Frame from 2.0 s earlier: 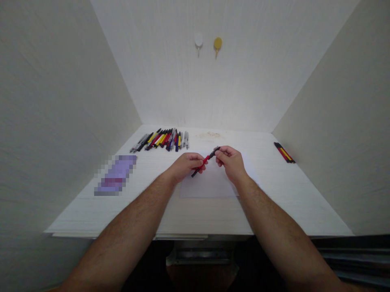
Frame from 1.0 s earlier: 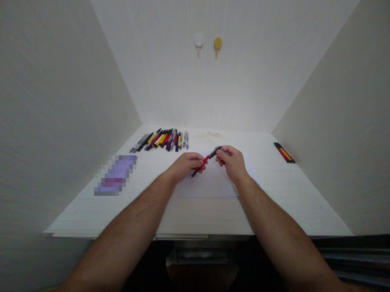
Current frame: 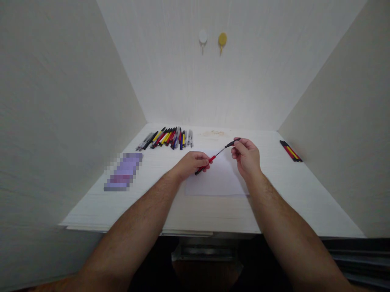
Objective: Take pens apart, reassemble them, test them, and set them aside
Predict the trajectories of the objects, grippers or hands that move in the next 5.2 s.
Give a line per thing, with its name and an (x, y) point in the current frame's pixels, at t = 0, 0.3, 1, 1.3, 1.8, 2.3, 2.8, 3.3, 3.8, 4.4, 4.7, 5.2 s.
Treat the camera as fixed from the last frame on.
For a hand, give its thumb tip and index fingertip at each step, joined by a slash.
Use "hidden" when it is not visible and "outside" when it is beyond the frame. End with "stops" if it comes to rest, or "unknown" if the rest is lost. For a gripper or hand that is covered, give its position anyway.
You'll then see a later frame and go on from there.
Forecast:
black pen grip section: (232, 144) (232, 144) (230, 145) (226, 147) (221, 151) stops
right hand: (235, 142)/(235, 140) (235, 142)/(236, 140) (233, 144)/(234, 142) (229, 146)/(229, 144) (222, 150)/(223, 149) (222, 150)/(222, 148) (221, 149)/(226, 153) (222, 150)/(221, 150) (222, 150)/(220, 148) (222, 149)/(226, 153) (223, 150)/(220, 148) (222, 149)/(225, 154)

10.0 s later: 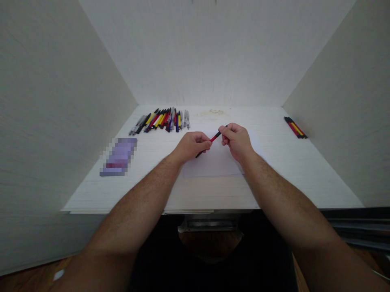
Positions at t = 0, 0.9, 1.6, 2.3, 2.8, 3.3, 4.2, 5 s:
red pen with black clip: (212, 140) (195, 125) (198, 127) (218, 129) (232, 125) (228, 128) hidden (232, 129)
black pen grip section: (220, 132) (188, 111) (196, 109) (229, 115) (221, 131) (219, 133) hidden (222, 133)
left hand: (211, 145)/(209, 146) (198, 126)/(199, 128) (201, 127)/(203, 129) (200, 133)/(201, 134) (196, 145)/(196, 139) stops
right hand: (220, 126)/(226, 135) (204, 147)/(210, 145) (209, 141)/(209, 137) (223, 133)/(220, 117) (220, 127)/(220, 130) (220, 131)/(218, 134) unknown

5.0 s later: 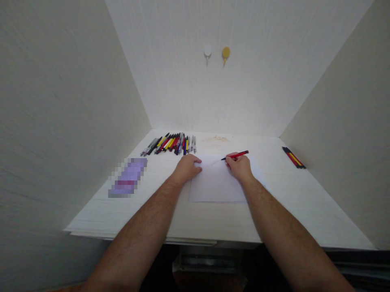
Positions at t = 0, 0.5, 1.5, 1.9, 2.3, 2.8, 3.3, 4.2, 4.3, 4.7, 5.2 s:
red pen with black clip: (235, 156) (235, 156) (232, 158) (236, 156) (239, 155) (232, 158) (228, 158) stops
black pen grip section: (226, 159) (225, 159) (222, 161) (227, 158) (231, 155) (229, 149) (237, 149) stops
left hand: (200, 168)/(200, 162) (200, 168)/(200, 162) (200, 168)/(200, 162) (200, 168)/(200, 162) (200, 168)/(200, 162) (205, 161)/(206, 161) (216, 172)/(218, 166) (211, 168)/(214, 165) stops
right hand: (228, 158)/(226, 160) (228, 160)/(226, 160) (226, 160)/(224, 160) (229, 158)/(227, 160) (232, 156)/(230, 153) (231, 155)/(228, 149) (230, 154)/(233, 153) (228, 154)/(229, 154) stops

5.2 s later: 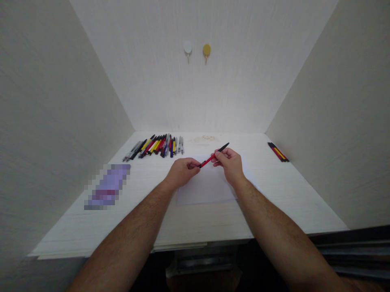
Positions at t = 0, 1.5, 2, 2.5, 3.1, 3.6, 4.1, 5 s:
red pen with black clip: (214, 156) (222, 147) (260, 142) (275, 150) (275, 150) (276, 150) (275, 154) (275, 154)
black pen grip section: (224, 147) (231, 137) (263, 132) (269, 144) (270, 144) (271, 144) (269, 147) (269, 147)
left hand: (199, 169)/(201, 167) (196, 165)/(195, 166) (195, 165)/(194, 165) (195, 164)/(193, 165) (195, 164)/(193, 165) (195, 164)/(193, 165) (195, 165)/(194, 167) (188, 162)/(189, 163)
right hand: (216, 152)/(216, 152) (214, 154)/(216, 155) (258, 149)/(260, 151) (275, 155)/(276, 155) (277, 156)/(278, 155) (278, 156)/(279, 155) (245, 149)/(245, 151) (221, 160)/(221, 162)

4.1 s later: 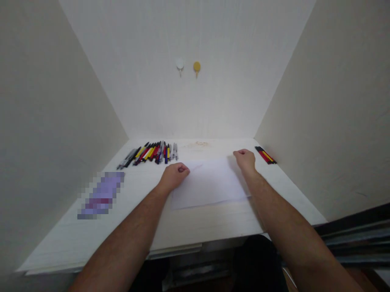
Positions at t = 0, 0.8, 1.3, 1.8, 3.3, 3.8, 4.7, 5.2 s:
red pen with black grip: hidden hidden hidden (149, 155) (193, 158) (200, 162) (199, 166) (198, 166)
left hand: (189, 171)/(188, 172) (183, 168)/(183, 169) (154, 161)/(155, 162) (157, 160)/(153, 162) (183, 168)/(180, 169) (189, 175)/(187, 172) (191, 176)/(187, 176) (190, 177)/(188, 179)
right hand: (236, 153)/(236, 156) (214, 165)/(215, 166) (214, 164)/(214, 167) (213, 164)/(213, 167) (216, 155)/(215, 158) (210, 151)/(213, 155) (206, 154)/(211, 160) (206, 155)/(210, 159)

